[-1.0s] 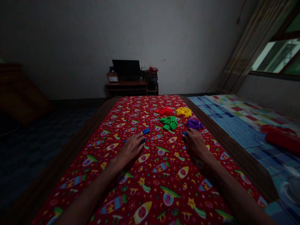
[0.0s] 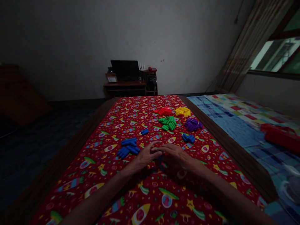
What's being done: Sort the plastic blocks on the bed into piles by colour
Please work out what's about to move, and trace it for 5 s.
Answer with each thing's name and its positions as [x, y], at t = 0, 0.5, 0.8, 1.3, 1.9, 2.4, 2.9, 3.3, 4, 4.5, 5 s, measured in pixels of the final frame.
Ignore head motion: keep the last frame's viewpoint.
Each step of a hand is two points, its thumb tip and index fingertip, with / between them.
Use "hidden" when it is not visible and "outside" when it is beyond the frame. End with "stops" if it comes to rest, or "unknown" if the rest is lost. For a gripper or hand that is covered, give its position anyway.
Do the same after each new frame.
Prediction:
blue plastic block: [160, 159] [187, 143] [189, 142] hidden hidden hidden hidden hidden hidden hidden hidden
blue plastic block: [145, 132] [146, 131] [149, 132] [166, 136] [188, 140] hidden hidden hidden hidden hidden hidden
blue plastic block: [129, 142] [129, 142] [129, 142] [129, 142] [132, 141] [144, 134] [173, 144] [184, 138] stops
bunch of blue blocks: [128, 150] [128, 150] [128, 150] [128, 150] [128, 150] [128, 150] [128, 150] [128, 150] [131, 151] [131, 149] [135, 148]
left hand: [163, 153]/[162, 143] [145, 132]/[146, 129] [147, 135]/[149, 132] [166, 143]/[167, 141] [132, 143]/[131, 140] [144, 136]/[141, 133] [170, 146]/[170, 143] [156, 142]/[160, 141] [127, 161]/[130, 146] [130, 154]/[129, 143] [163, 157]/[164, 144]
right hand: [165, 159]/[157, 151] [191, 141]/[191, 143] [190, 136]/[190, 138] [181, 139]/[177, 134] [187, 133]/[186, 137] [183, 134]/[180, 134] [176, 145]/[171, 138] [188, 136]/[187, 132] [192, 156]/[188, 150] [195, 151]/[191, 149] [167, 161]/[158, 154]

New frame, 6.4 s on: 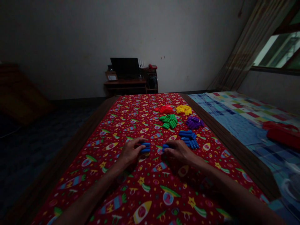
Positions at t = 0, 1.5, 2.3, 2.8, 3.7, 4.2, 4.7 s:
bunch of blue blocks: [146, 148] [187, 140] [189, 140] [188, 139] [185, 139] stops
left hand: [145, 145]/[147, 142] [174, 137]/[177, 134] [177, 142]/[180, 136] [176, 143]/[179, 136] [118, 130]/[120, 128] [107, 133]/[106, 130] [106, 132]/[104, 130]
right hand: [165, 149]/[165, 152] [197, 143]/[194, 137] [195, 136]/[192, 134] [198, 134]/[195, 134] [214, 119]/[210, 120] [212, 119]/[208, 121] [212, 120]/[208, 121]

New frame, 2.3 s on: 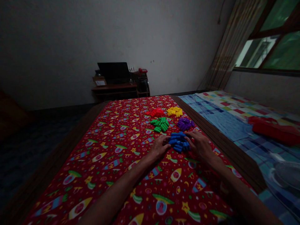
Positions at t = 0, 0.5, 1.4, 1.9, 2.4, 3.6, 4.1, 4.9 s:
left hand: [169, 145]/[171, 139] [168, 146]/[171, 139] [106, 139]/[108, 136] [94, 143]/[92, 140] stops
right hand: [185, 138]/[183, 135] [188, 135]/[185, 135] [203, 118]/[199, 120] [201, 119]/[198, 121] [201, 119]/[197, 121] [201, 119]/[197, 121] [201, 119]/[197, 121] [189, 115]/[185, 118]

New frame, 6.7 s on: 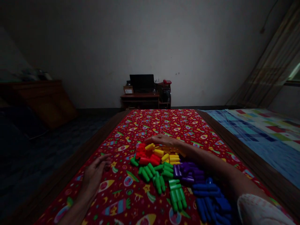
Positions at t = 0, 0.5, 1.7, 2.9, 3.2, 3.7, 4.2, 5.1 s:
bunch of blue blocks: [211, 200] [211, 200] hidden [137, 161] [138, 166] [140, 173] hidden hidden
pile of purple blocks: [188, 172] [189, 170] hidden [137, 157] [128, 150] [128, 150] [122, 167] hidden
pile of green blocks: [160, 178] [158, 185] [158, 185] [136, 183] [129, 183] [124, 181] [117, 194] hidden
pile of red blocks: [147, 156] [144, 161] [135, 162] [108, 166] hidden hidden hidden hidden
pile of yellow blocks: [165, 154] [162, 155] [145, 146] [129, 147] [126, 141] [125, 141] [130, 146] hidden
left hand: [108, 161]/[108, 157] [108, 161]/[110, 157] [112, 156]/[118, 149] [139, 200]/[143, 180] [121, 169]/[122, 155] [112, 144]/[113, 139] [129, 143]/[131, 135] [108, 181]/[123, 169]

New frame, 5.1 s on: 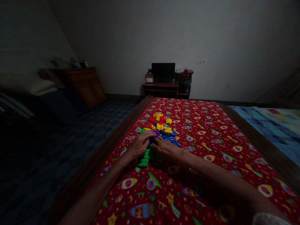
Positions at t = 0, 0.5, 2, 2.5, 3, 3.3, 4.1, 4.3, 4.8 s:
heap of mixed-colour blocks: [157, 136] [156, 139] [160, 143] [163, 144] [162, 146] [169, 146] [177, 133] [180, 132] [184, 134]
left hand: [149, 140]/[157, 136] [160, 142]/[160, 142] [150, 147]/[145, 134] [156, 129]/[155, 120] [154, 123]/[155, 120] [168, 121]/[172, 120] [182, 158]/[179, 134] [189, 151]/[189, 131] [165, 128]/[164, 122]
right hand: [156, 149]/[153, 149] [166, 134]/[161, 134] [151, 127]/[154, 131] [176, 117]/[174, 123] [167, 120]/[166, 126] [190, 123]/[182, 126] [184, 153]/[181, 140] [194, 147]/[192, 135] [205, 127]/[200, 124]

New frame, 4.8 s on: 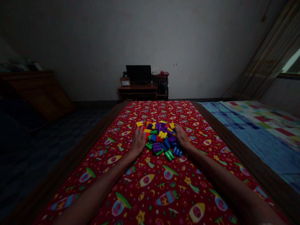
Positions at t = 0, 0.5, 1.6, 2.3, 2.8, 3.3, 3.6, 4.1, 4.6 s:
yellow plastic block: hidden hidden [187, 130] [201, 120] stops
yellow plastic block: hidden hidden hidden [178, 141] [178, 141] [199, 119] [199, 121] stops
yellow plastic block: hidden hidden hidden hidden [171, 130] [171, 130] [171, 130] [174, 126] [204, 125]
left hand: [139, 135]/[139, 129] [144, 118]/[148, 118] [182, 157]/[183, 150] [141, 128]/[145, 126] [137, 127]/[142, 129] [139, 128]/[143, 130] stops
right hand: [177, 127]/[174, 125] [176, 120]/[171, 122] [185, 129]/[182, 128] [203, 121]/[201, 119] [179, 136]/[178, 136] [198, 121]/[198, 116] [202, 119]/[202, 115] [177, 126]/[174, 126] [207, 125]/[206, 124]

